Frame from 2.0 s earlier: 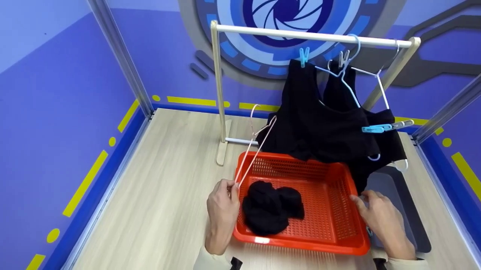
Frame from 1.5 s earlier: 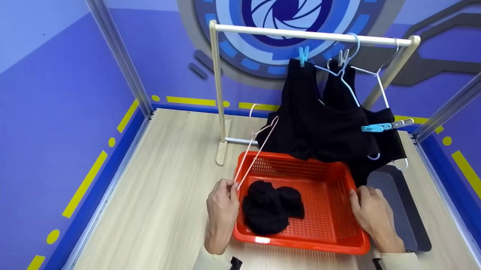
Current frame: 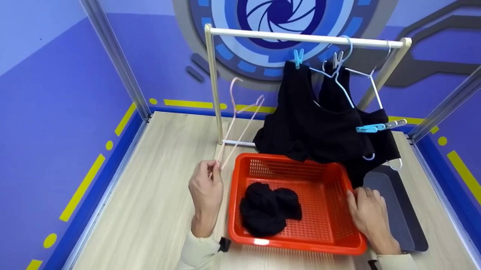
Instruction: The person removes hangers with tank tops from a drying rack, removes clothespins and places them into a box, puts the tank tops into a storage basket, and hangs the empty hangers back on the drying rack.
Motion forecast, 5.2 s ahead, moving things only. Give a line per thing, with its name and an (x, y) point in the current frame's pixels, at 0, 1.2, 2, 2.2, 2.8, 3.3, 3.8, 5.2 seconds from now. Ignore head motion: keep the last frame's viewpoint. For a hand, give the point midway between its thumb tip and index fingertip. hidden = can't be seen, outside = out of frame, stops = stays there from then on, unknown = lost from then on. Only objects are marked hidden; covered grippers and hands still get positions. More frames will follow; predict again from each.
pink wire hanger: (238, 121) (226, 80) stops
light blue hanger: (337, 85) (337, 85) (337, 85) (337, 85) (337, 85) (337, 85) (337, 85) (298, 82)
black tank top: (310, 129) (310, 129) (310, 129) (310, 129) (310, 129) (310, 129) (310, 129) (294, 126)
blue clothespin: (370, 129) (370, 129) (370, 129) (370, 129) (370, 129) (370, 129) (370, 129) (283, 125)
left hand: (221, 166) (210, 124) (220, 122) (237, 124) (305, 137) (339, 136) (363, 135) (284, 137)

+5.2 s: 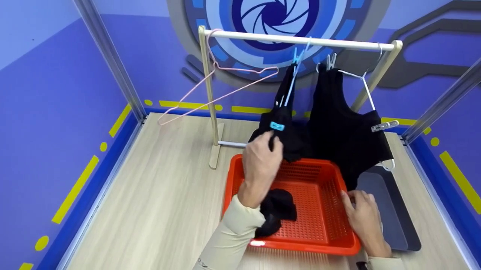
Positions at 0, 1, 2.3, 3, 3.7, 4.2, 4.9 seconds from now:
light blue hanger: (292, 84) (290, 84) (268, 83) (271, 111) (278, 155) (286, 167) (289, 169)
black tank top: (286, 127) (284, 128) (267, 127) (269, 144) (276, 152) (279, 155) (282, 155)
blue clothespin: (296, 57) (312, 60) (309, 56) (325, 93) (333, 154) (337, 168) (338, 172)
blue clothespin: (277, 126) (259, 117) (224, 115) (215, 137) (220, 164) (231, 172) (237, 173)
left hand: (278, 138) (266, 131) (232, 127) (225, 150) (227, 176) (237, 185) (242, 186)

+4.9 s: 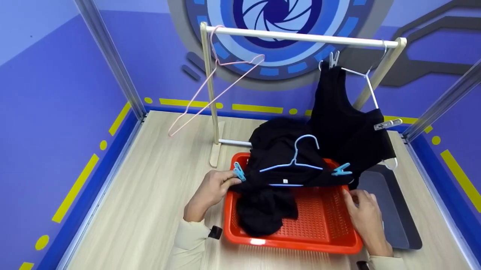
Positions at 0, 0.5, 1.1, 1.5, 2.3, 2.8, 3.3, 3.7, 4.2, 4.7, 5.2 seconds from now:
blue clothespin: (341, 170) (342, 172) (342, 176) (342, 177) (354, 181) (364, 181) (378, 182) (363, 187) (357, 192) (355, 194) (355, 198)
right hand: (348, 195) (360, 183) (347, 178) (345, 178) (360, 184) (367, 185) (379, 184) (364, 190) (360, 195) (359, 196) (366, 195)

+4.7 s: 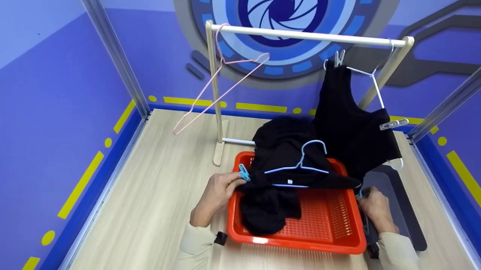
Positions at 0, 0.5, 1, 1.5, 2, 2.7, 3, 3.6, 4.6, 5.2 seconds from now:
blue clothespin: (244, 173) (244, 172) (244, 172) (244, 172) (244, 173) (244, 174) (244, 175) (244, 176) (247, 173) (254, 170)
right hand: (363, 197) (370, 195) (373, 188) (337, 185) (290, 178) (248, 177) (244, 178) (245, 181) (248, 176) (256, 174)

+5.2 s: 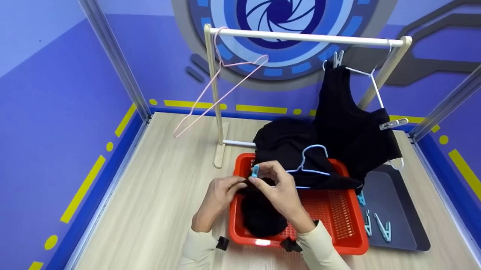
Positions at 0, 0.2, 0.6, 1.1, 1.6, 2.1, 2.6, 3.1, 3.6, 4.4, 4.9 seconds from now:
light blue hanger: (300, 172) (301, 171) (303, 162) (299, 172) stops
blue clothespin: (255, 172) (262, 171) (286, 171) (318, 173) (346, 178) (372, 181) (388, 187) (385, 195) (380, 200) (379, 205) (379, 205)
right hand: (256, 176) (263, 176) (285, 176) (318, 176) (345, 181) (373, 184) (391, 188) (390, 197) (385, 202) (387, 197) (376, 183)

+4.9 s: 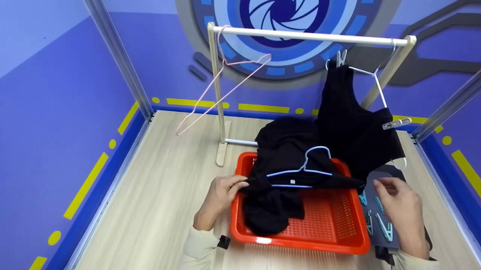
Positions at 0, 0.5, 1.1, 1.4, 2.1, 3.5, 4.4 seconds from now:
light blue hanger: (301, 173) (301, 172) (301, 173) (301, 173) (300, 175) (318, 161) (319, 159)
left hand: (252, 185) (252, 185) (252, 185) (253, 184) (258, 181) (234, 168) (254, 175)
right hand: (378, 184) (347, 176) (316, 175) (315, 175) (315, 177) (344, 168) (346, 166)

